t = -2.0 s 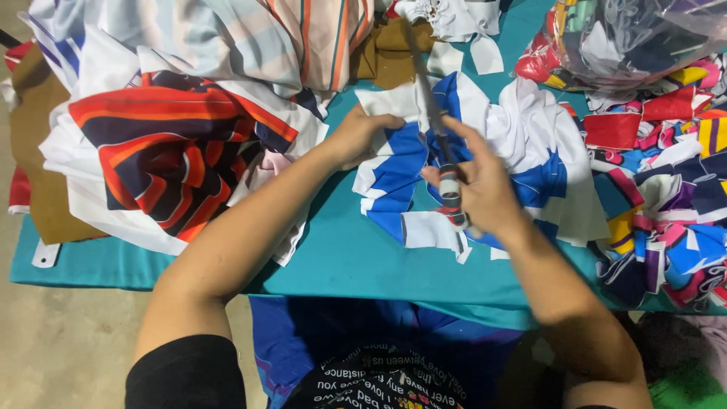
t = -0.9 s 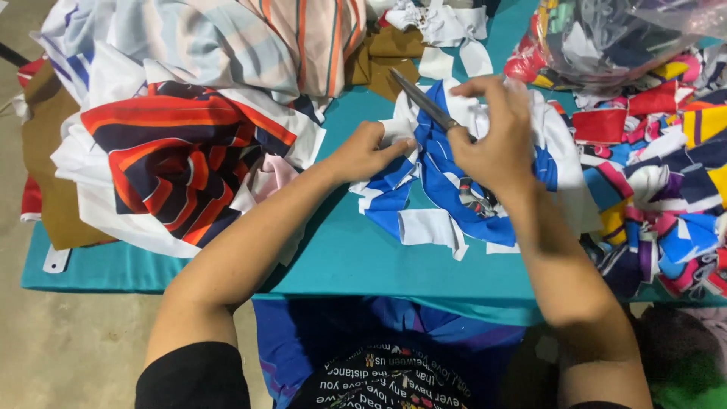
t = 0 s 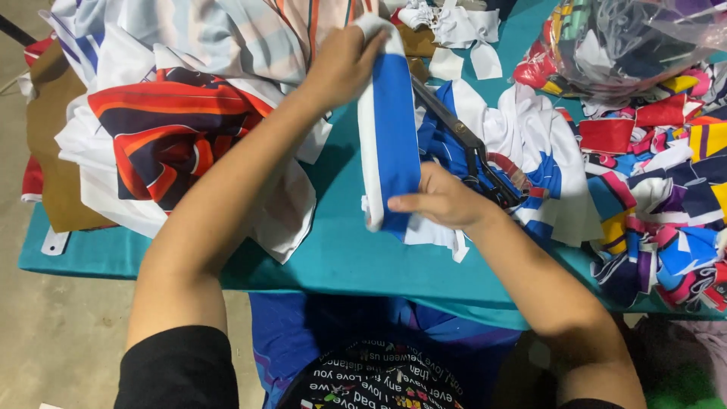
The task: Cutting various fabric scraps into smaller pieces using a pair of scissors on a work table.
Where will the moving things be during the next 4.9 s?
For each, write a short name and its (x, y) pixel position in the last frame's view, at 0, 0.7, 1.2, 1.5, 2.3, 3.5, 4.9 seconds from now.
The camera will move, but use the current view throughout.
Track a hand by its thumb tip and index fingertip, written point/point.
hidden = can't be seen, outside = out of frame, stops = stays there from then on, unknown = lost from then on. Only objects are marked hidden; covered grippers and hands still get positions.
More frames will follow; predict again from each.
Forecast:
long blue fabric strip with white edge: (391, 131) (429, 200) (411, 169) (415, 174) (414, 159) (428, 112) (421, 114)
left hand: (387, 35)/(384, 52) (415, 129)/(419, 182) (399, 53)/(401, 34) (403, 124)/(407, 69) (400, 50)/(417, 49) (454, 169)/(429, 169) (458, 144)/(413, 203)
right hand: (389, 207)/(369, 201) (415, 197)/(402, 193) (410, 243)/(399, 220) (420, 237)/(415, 210) (424, 276)/(407, 226) (425, 196)/(427, 173) (426, 198)/(428, 160)

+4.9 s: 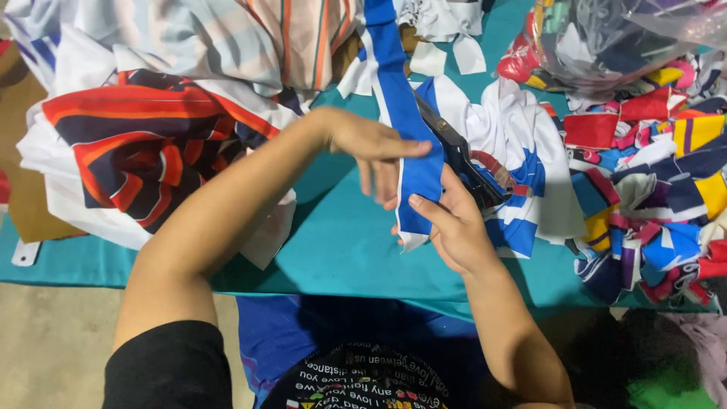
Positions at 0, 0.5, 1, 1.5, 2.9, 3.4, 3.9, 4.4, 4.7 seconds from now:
large black scissors with wrapped handles: (457, 145) (457, 145) (457, 145) (457, 145) (466, 103) (382, 156) (402, 155) (410, 160) (412, 168)
long blue fabric strip with white edge: (403, 114) (394, 99) (398, 106) (407, 91) (416, 81) (412, 73) (418, 76) (421, 76) (423, 79)
large blue and white fabric piece: (502, 157) (502, 157) (502, 157) (476, 160) (492, 163) stops
left hand: (441, 145)/(397, 205) (408, 158)/(411, 140) (398, 189)/(413, 175) (409, 170)/(428, 167) (418, 168)/(427, 169) (409, 125)/(414, 142) (406, 138)/(402, 154) (398, 142)/(398, 158) (408, 135)/(409, 150)
right hand: (410, 200)/(413, 160) (457, 196)/(470, 158) (402, 116)/(403, 89) (437, 80)/(454, 67) (481, 116)/(489, 88) (415, 178)/(443, 132) (444, 200)/(461, 152) (425, 237)/(421, 226) (410, 256)/(402, 245)

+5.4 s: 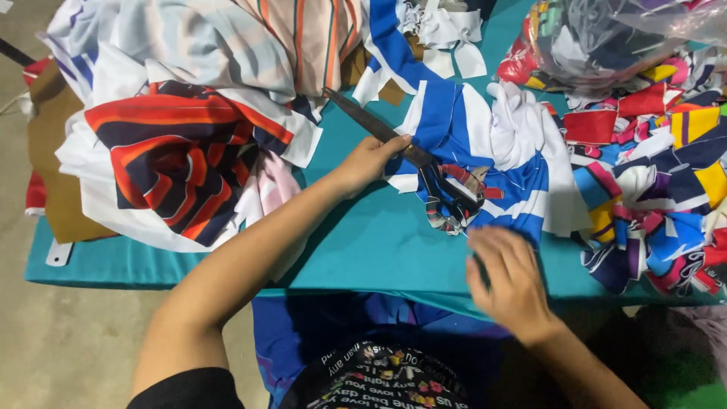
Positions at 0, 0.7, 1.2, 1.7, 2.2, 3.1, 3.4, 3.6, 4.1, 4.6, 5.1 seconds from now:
large black scissors with wrapped handles: (419, 158) (419, 158) (512, 94) (520, 87) (523, 75) (516, 80) (511, 82) (510, 81) (503, 85) (493, 94) (481, 135)
long blue fabric strip with white edge: (425, 80) (426, 81) (435, 94) (439, 103) (427, 102) (402, 76) (403, 76) (400, 79) (399, 69) stops
left hand: (408, 140)/(407, 156) (407, 131)/(388, 169) (443, 214)/(453, 174) (391, 52)/(385, 17) (423, 59)/(410, 54) (395, 61)/(391, 63) (431, 155)/(407, 144) (410, 160)/(401, 153) (394, 121)/(398, 99) (406, 134)/(416, 115) (401, 139)/(409, 112)
right hand: (471, 257)/(466, 242) (441, 205)/(431, 153) (463, 135)/(498, 114) (474, 130)/(508, 109) (475, 122)/(505, 112) (470, 130)/(506, 109) (470, 125)/(498, 113) (468, 124)/(497, 112) (465, 127)/(493, 113) (462, 129)/(489, 112) (474, 158)/(463, 144)

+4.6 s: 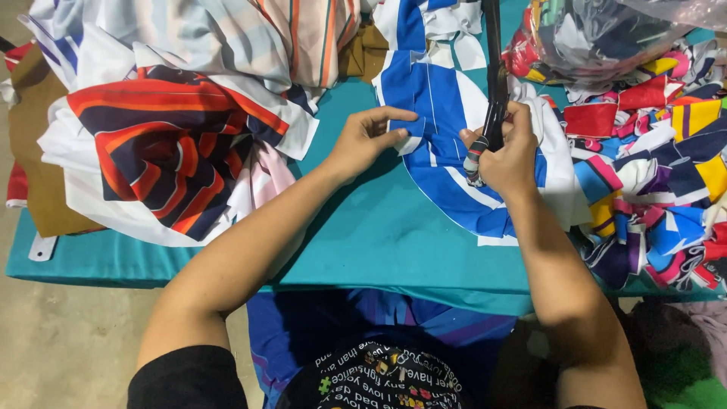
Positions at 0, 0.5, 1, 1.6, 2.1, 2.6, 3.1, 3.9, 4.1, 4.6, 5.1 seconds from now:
large black scissors with wrapped handles: (498, 91) (486, 134) (481, 121) (503, 161) (527, 135) (476, 3) (503, 61) (499, 67) (499, 65) (498, 61) (494, 59)
long blue fabric strip with white edge: (400, 68) (401, 68) (409, 75) (433, 109) (394, 143) (409, 134) (426, 163) (411, 166) (412, 165) (414, 160) (406, 153)
left hand: (405, 132)/(416, 112) (401, 138)/(409, 109) (429, 163)/(445, 112) (405, 9)/(400, 14) (348, 160)/(348, 167) (393, 219)/(376, 223) (434, 80)/(394, 100) (442, 49)/(413, 63) (409, 109)/(399, 101) (411, 79)/(392, 75) (406, 124)/(409, 130)
right hand: (464, 127)/(492, 109) (477, 157)/(465, 143) (444, 159)/(465, 134) (485, 229)/(496, 186) (502, 191)/(516, 159) (480, 27)/(491, 8) (471, 90)/(510, 54) (467, 101)/(506, 67) stops

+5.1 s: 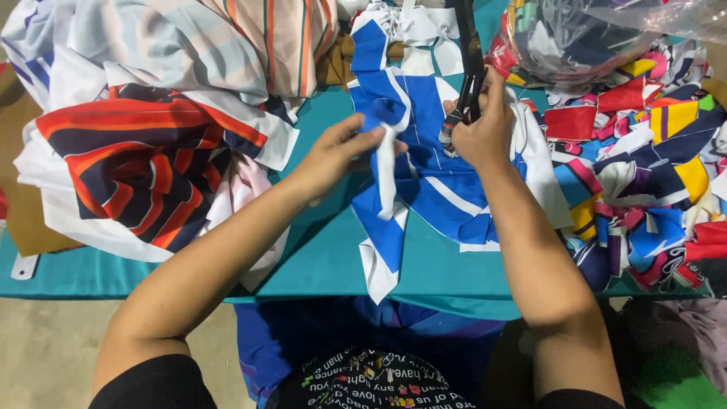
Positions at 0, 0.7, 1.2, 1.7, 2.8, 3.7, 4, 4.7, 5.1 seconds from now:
large black scissors with wrapped handles: (473, 62) (470, 81) (465, 86) (475, 86) (473, 85) (454, 89) (454, 91) (443, 170) (416, 215)
long blue fabric strip with white edge: (384, 159) (404, 131) (407, 138) (402, 144) (378, 112) (385, 118) (380, 119) (380, 113) (374, 84)
left hand: (382, 130)/(387, 136) (418, 72)/(421, 53) (401, 74)/(374, 101) (416, 181)/(396, 181) (363, 121)/(382, 109) (376, 149)/(391, 147) (384, 145)/(397, 136) (381, 140)/(384, 104) (383, 94)/(381, 57)
right hand: (444, 104)/(480, 69) (445, 116)/(453, 86) (422, 125)/(449, 100) (424, 119)/(457, 95) (437, 103)/(468, 76) (431, 112)/(453, 81) (428, 111)/(452, 75) (456, 196)/(427, 183) (435, 264)/(409, 239)

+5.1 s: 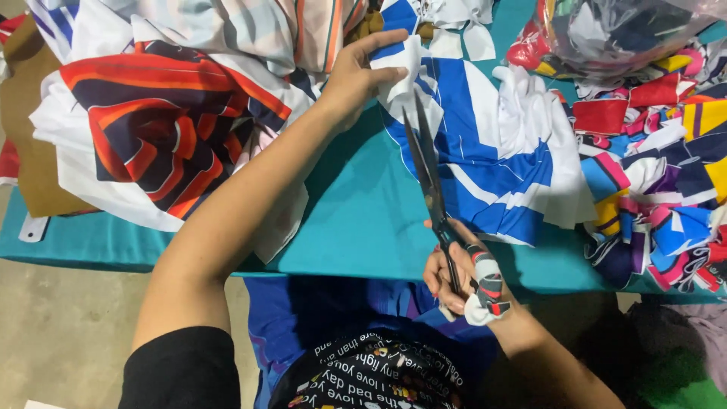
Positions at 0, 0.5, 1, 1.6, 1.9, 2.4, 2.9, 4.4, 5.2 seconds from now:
large black scissors with wrapped handles: (434, 199) (418, 178) (409, 143) (392, 147) (396, 151) (401, 145) stops
left hand: (406, 73)/(407, 35) (393, 95)/(397, 46) (384, 87)/(386, 35) (375, 86)/(378, 35) (374, 86)/(377, 35) (376, 94)/(377, 35) (380, 99)/(381, 38) (381, 106)/(380, 33) (374, 66)/(380, 32)
right hand: (451, 249)/(425, 223) (435, 226)/(407, 195) (403, 165)/(371, 217) (415, 216)/(379, 171) (410, 199)/(383, 170) (414, 200)/(393, 171) (410, 194)/(391, 171) (418, 198)/(390, 172) (414, 199)/(388, 170)

